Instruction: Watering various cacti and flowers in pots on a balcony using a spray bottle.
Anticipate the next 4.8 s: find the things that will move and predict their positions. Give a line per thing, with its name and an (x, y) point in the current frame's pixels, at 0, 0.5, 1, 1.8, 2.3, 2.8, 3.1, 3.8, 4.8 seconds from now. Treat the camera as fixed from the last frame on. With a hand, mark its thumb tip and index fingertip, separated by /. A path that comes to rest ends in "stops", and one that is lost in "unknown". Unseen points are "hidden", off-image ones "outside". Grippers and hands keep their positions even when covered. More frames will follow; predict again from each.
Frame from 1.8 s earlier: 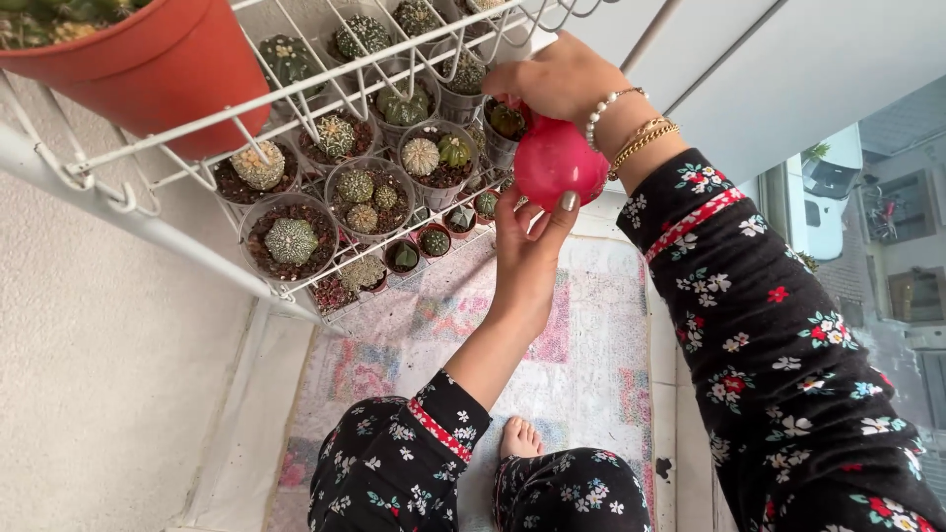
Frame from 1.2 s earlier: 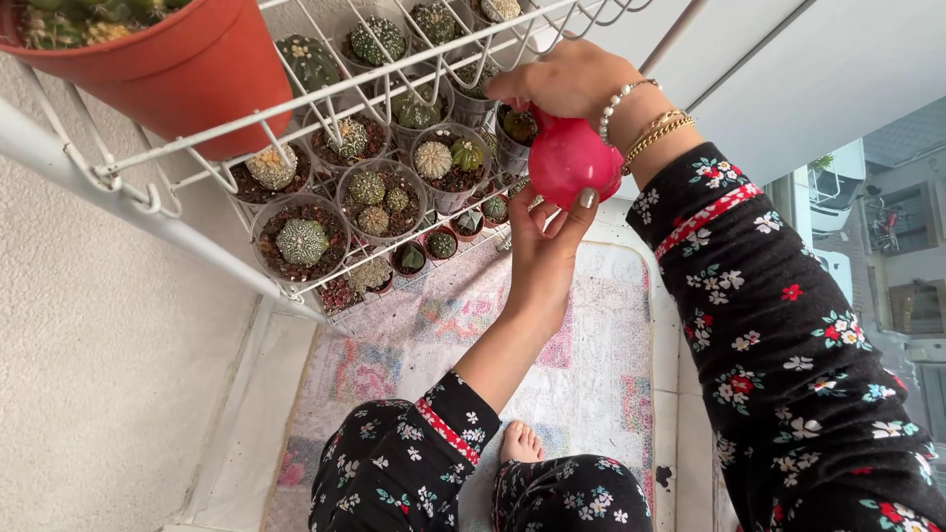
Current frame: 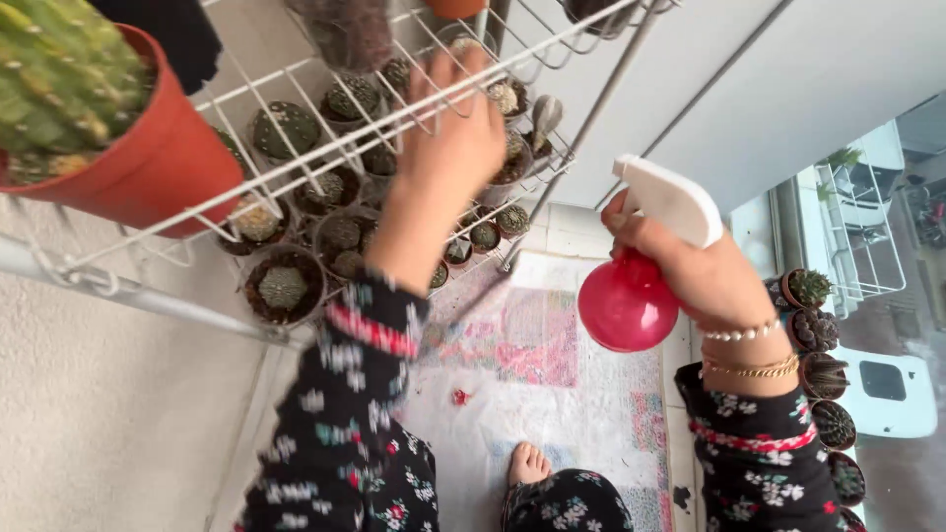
pink spray bottle with white trigger head: (639, 269) (626, 321) (628, 314) (583, 392) (565, 393) (553, 392) (559, 388) (545, 383) (540, 378)
round cream cactus in clear plastic cup: (454, 71) (437, 77) (423, 30) (527, 298) (531, 306) (520, 311) (516, 308) stops
left hand: (488, 123)/(471, 65) (434, 82)/(433, 39) (430, 66)/(422, 56) (534, 342)/(514, 267) (538, 348)/(512, 284) (529, 347)/(499, 284) (527, 347)/(496, 283) (526, 345)/(495, 285) (519, 343)/(492, 286)
right hand: (630, 230)/(614, 198) (612, 292)/(598, 267) (609, 293)/(596, 279) (569, 394)/(559, 359) (545, 395)/(545, 368) (529, 381)/(538, 366) (532, 382)/(540, 374) (522, 376)/(530, 360) (517, 375)/(524, 357)

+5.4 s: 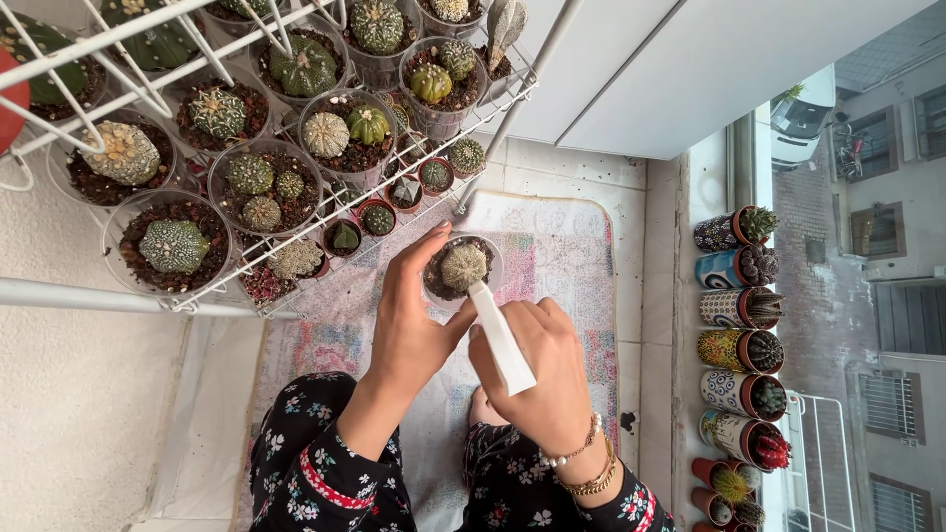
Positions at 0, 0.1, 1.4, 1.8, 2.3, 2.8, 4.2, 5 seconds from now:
pink spray bottle with white trigger head: (503, 352) (498, 352) (519, 366) (517, 367) (502, 369) (504, 361) (522, 348) (528, 346)
round cream cactus in clear plastic cup: (461, 269) (461, 268) (455, 272) (454, 271) (452, 265) (454, 265) (400, 33) outside
left hand: (481, 299)/(440, 233) (480, 300)/(439, 233) (475, 301)/(434, 232) (473, 298)/(433, 231) (474, 302)/(429, 229) (470, 298)/(429, 228) (440, 85)/outside outside
right hand: (480, 337)/(488, 334) (476, 342)/(483, 333) (484, 331)/(492, 324) (482, 334)/(488, 325) (464, 344)/(467, 327) (463, 338)/(465, 324) (489, 319)/(501, 303) (498, 332)/(502, 308)

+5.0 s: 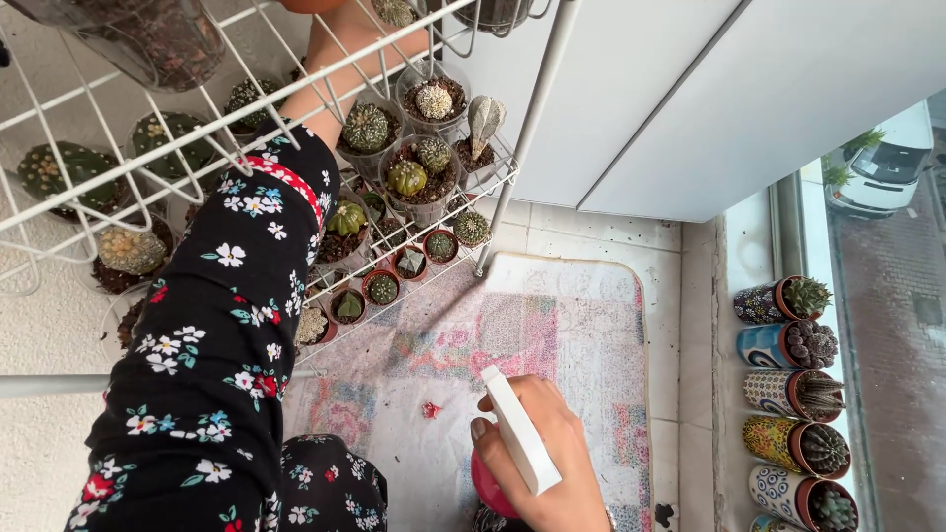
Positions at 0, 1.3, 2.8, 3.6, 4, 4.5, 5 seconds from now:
pink spray bottle with white trigger head: (511, 448) (507, 456) (522, 474) (500, 461) (511, 452) (501, 454) (492, 451)
round cream cactus in clear plastic cup: (393, 15) (413, 49) (413, 49) hidden hidden hidden hidden
small white-tufted cactus in clear plastic cup: (433, 102) (433, 102) (414, 174) (453, 355) (462, 357) stops
left hand: (417, 32)/(394, 28) (436, 87)/(422, 15) (432, 214)/(413, 105) (472, 378)/(411, 326) (478, 376)/(427, 326) (478, 383)/(426, 332) (480, 388)/(431, 334)
right hand: (481, 435)/(485, 410) (475, 436)/(482, 415) (493, 459)/(495, 431) (477, 458)/(474, 430) (482, 429)/(495, 434) (478, 431)/(491, 427) (469, 435)/(480, 424)

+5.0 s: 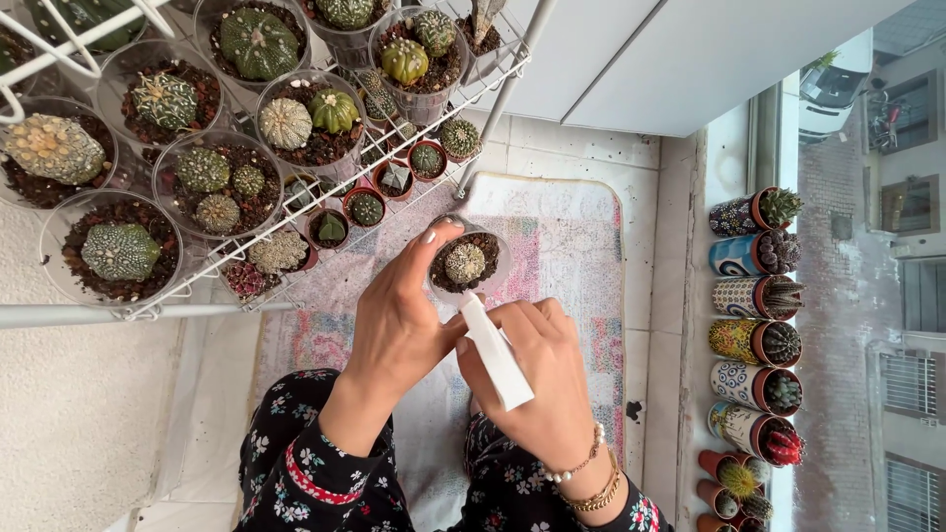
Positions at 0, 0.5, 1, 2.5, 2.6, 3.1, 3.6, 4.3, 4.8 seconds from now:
pink spray bottle with white trigger head: (497, 364) (500, 361) (501, 359) (517, 357) (501, 363) (496, 363) (498, 359) (488, 361) (486, 363)
right hand: (472, 346)/(485, 335) (473, 351)/(480, 341) (469, 342)/(473, 327) (494, 335)/(505, 335) (479, 342)/(485, 336) (472, 344)/(476, 332) (469, 345)/(475, 335) (468, 348)/(476, 338) (458, 350)/(460, 328)

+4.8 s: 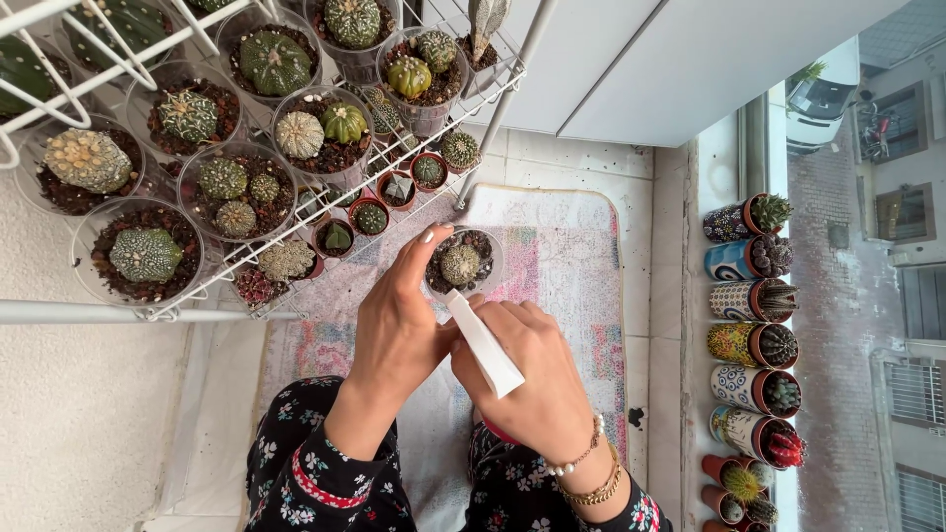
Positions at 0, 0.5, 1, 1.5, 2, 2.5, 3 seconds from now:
pink spray bottle with white trigger head: (489, 362) (530, 375) (530, 378) (529, 376) (532, 371) stops
small white-tufted cactus in clear plastic cup: (461, 263) (454, 233) outside outside outside outside hidden
left hand: (483, 293)/(425, 238) (479, 269)/(396, 162) outside outside (413, 13)/outside outside (478, 65)/outside
right hand: (462, 350)/(464, 329) (495, 352)/(505, 332) (502, 352)/(515, 333) (502, 353)/(513, 330) (503, 350)/(513, 324) (501, 351)/(511, 325) (514, 346)/(523, 322)

